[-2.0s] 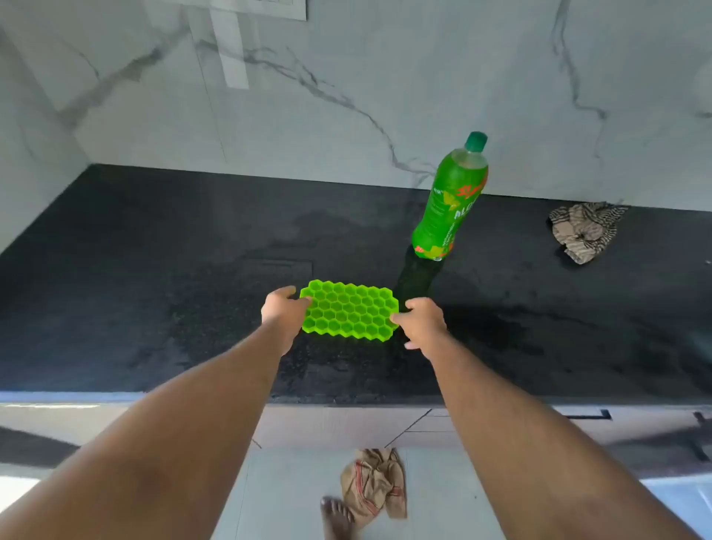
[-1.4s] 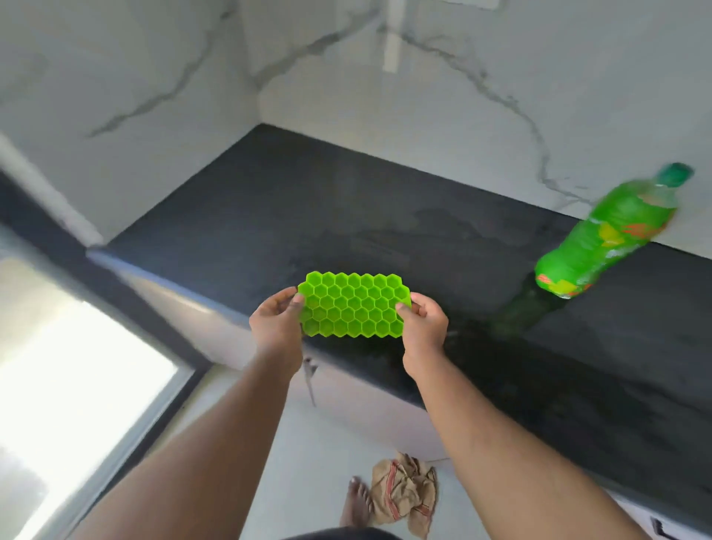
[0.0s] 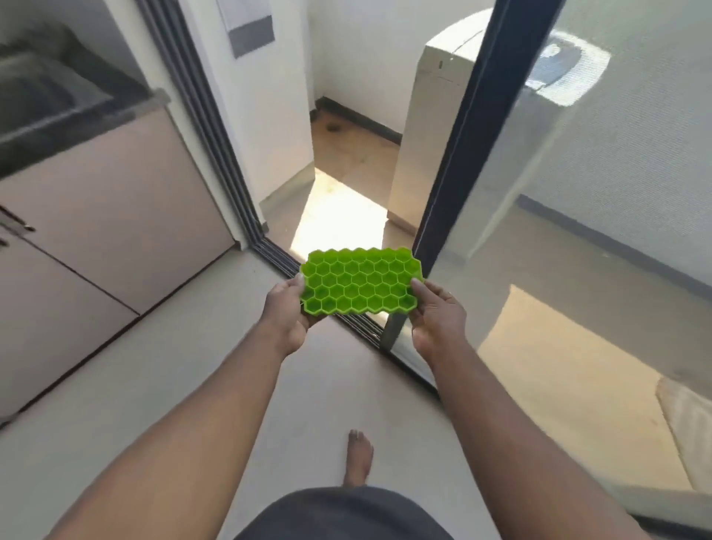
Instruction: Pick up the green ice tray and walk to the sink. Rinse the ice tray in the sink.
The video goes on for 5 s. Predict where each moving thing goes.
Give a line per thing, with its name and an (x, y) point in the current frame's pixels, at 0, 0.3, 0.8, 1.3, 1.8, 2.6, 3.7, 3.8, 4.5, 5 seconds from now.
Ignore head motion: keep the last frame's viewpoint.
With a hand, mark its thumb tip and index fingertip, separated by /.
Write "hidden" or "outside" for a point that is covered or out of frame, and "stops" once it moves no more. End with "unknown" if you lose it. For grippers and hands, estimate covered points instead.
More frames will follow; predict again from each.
green honeycomb ice tray: (360, 281) (252, 233) (118, 179) (20, 118) outside outside outside outside outside outside
left hand: (304, 280)/(313, 280) (193, 246)/(200, 244) (33, 188)/(79, 188) outside/(2, 119) outside outside outside outside outside outside
right hand: (408, 287)/(415, 285) (300, 228)/(305, 225) (162, 166)/(165, 163) (64, 107)/(64, 103) (3, 56)/(17, 54) outside outside outside outside outside

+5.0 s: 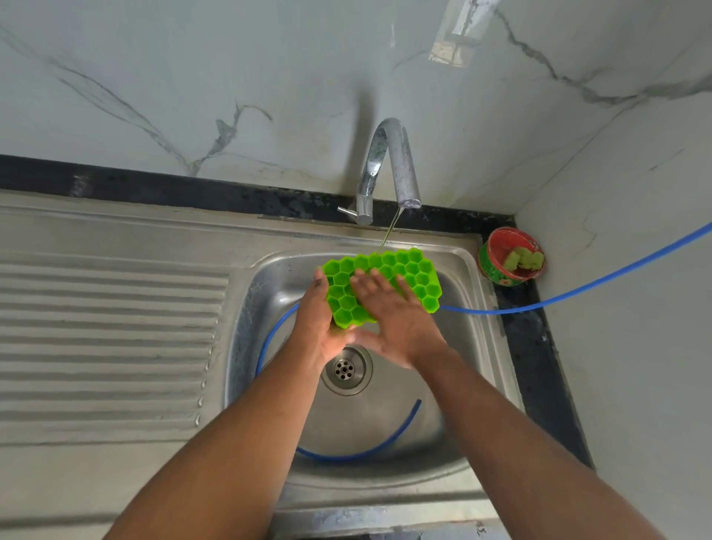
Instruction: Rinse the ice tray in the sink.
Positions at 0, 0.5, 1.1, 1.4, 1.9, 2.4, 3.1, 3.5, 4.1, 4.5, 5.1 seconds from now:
green honeycomb ice tray: (382, 287) (376, 275) (369, 274) (351, 259) (345, 253) (359, 253) (416, 241) (389, 235) (366, 244) (414, 244) (413, 285)
left hand: (323, 271)/(357, 272) (317, 267)/(349, 266) (305, 275)/(338, 269) (291, 261)/(323, 255) (305, 249)/(321, 245) (311, 248)/(332, 245) (368, 230)/(378, 232) (348, 225)/(356, 222) (329, 241)/(339, 233) (356, 221)/(385, 236) (386, 219)/(403, 262)
right hand: (348, 323)/(362, 268) (319, 298)/(347, 250) (314, 311)/(322, 263) (337, 308)/(357, 254) (387, 294)/(383, 243) (404, 313)/(384, 264) (372, 329)/(369, 272) (380, 304)/(393, 250) (396, 293)/(404, 251) (419, 303)/(434, 267) (389, 304)/(405, 274)

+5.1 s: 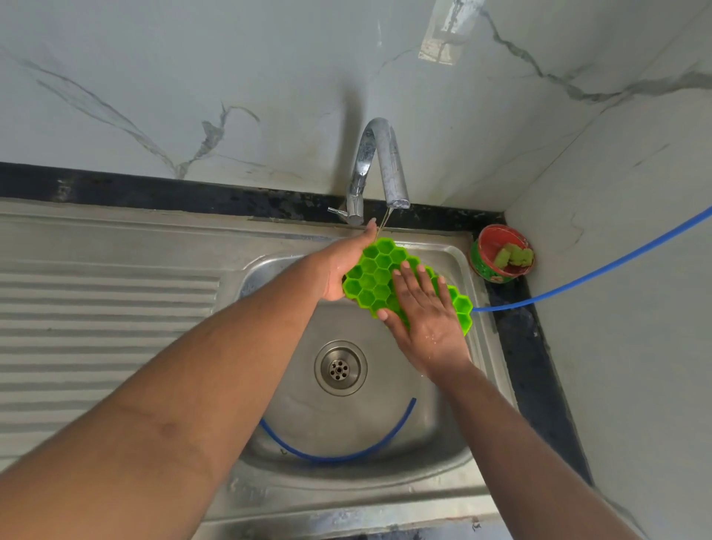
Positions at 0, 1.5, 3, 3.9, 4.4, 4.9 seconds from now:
green honeycomb ice tray: (405, 286) (372, 318) (381, 316) (384, 313) (376, 301) (386, 296)
left hand: (377, 221)/(395, 263) (299, 296)/(339, 301) (304, 287)/(348, 296) (304, 274)/(348, 292) (303, 265)/(334, 282) (319, 268)/(343, 281)
right hand: (381, 306)/(397, 276) (350, 323)/(348, 288) (339, 337)/(340, 330) (357, 339)/(325, 323) (347, 373)/(348, 344) (354, 360)/(361, 344)

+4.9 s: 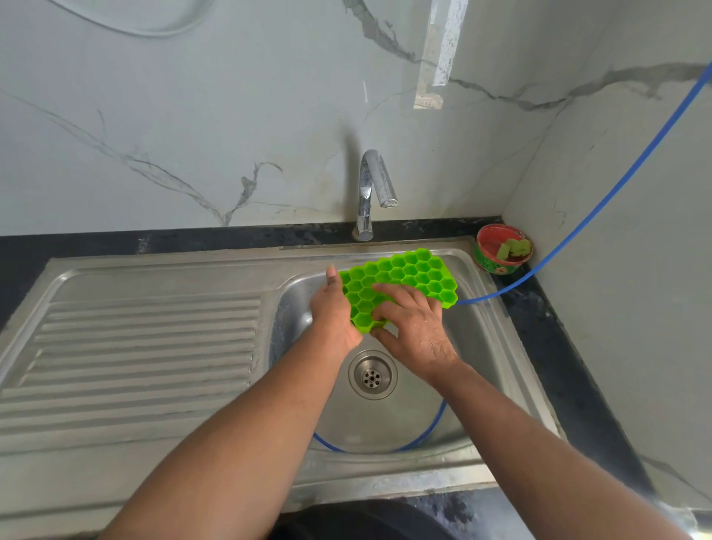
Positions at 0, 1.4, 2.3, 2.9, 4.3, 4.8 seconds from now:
green honeycomb ice tray: (396, 287) (405, 296) (377, 279) (382, 283) (386, 291) (390, 295)
left hand: (337, 270)/(359, 281) (339, 274)/(376, 286) (354, 275)/(390, 278) (356, 278)/(393, 284) (355, 287)/(395, 291) (359, 285)/(399, 292)
right hand: (374, 338)/(377, 323) (360, 329)/(366, 324) (394, 345)/(384, 320) (385, 352)/(381, 336) (362, 331)/(371, 330) (379, 314)/(380, 324)

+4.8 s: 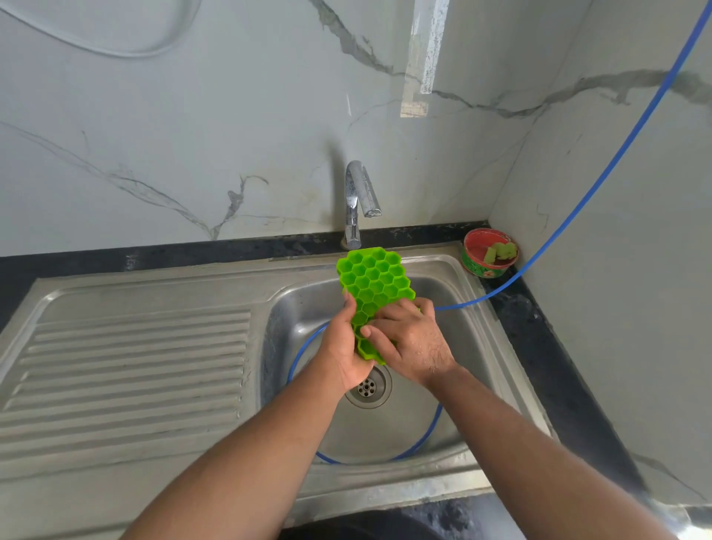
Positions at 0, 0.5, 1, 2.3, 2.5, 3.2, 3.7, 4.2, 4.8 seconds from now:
green honeycomb ice tray: (379, 303) (380, 312) (375, 310) (381, 311) (380, 316) (381, 313) (384, 320) (383, 341) (382, 352)
left hand: (348, 294)/(388, 300) (351, 297)/(388, 302) (344, 298)/(380, 302) (349, 300)/(386, 302) (349, 302)/(382, 305) (349, 303)/(384, 307) (351, 303)/(386, 306) (339, 308)/(383, 318) (343, 314)/(380, 327)
right hand: (367, 322)/(370, 332) (357, 355)/(360, 328) (345, 346)/(357, 330) (360, 330)/(363, 310) (353, 332)/(362, 317) (364, 321)/(373, 304) (351, 328)/(371, 315) (351, 337)/(362, 321) (350, 330)/(370, 328)

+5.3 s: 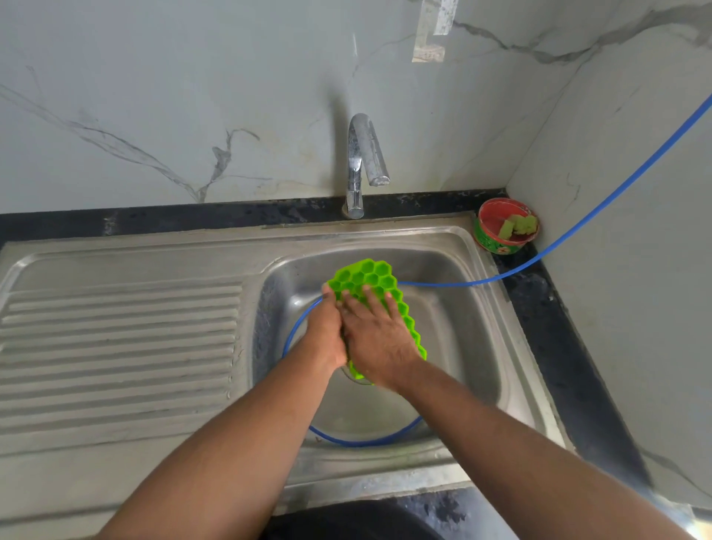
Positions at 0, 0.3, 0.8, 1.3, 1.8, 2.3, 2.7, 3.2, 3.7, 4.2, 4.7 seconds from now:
green honeycomb ice tray: (376, 318) (374, 317) (354, 309) (361, 284) (373, 282) (365, 268) (361, 261) (363, 243) (342, 227) (378, 255) (372, 284)
left hand: (329, 287)/(363, 298) (328, 288)/(360, 294) (308, 286)/(337, 289) (315, 274)/(357, 278) (343, 270)/(354, 267) (322, 265)/(341, 259) (323, 253)/(341, 252) (334, 256)/(338, 264) (307, 223)/(323, 237) (350, 235)/(367, 240) (352, 265)/(353, 253)
right hand: (349, 332)/(336, 297) (354, 302)/(356, 274) (366, 322)/(378, 288) (407, 300)/(380, 282) (356, 229)/(371, 199) (325, 293)/(326, 258) (346, 277)/(356, 236) (381, 225)/(375, 205) (365, 220)/(365, 205) (392, 302)/(375, 296) (377, 214)/(371, 213)

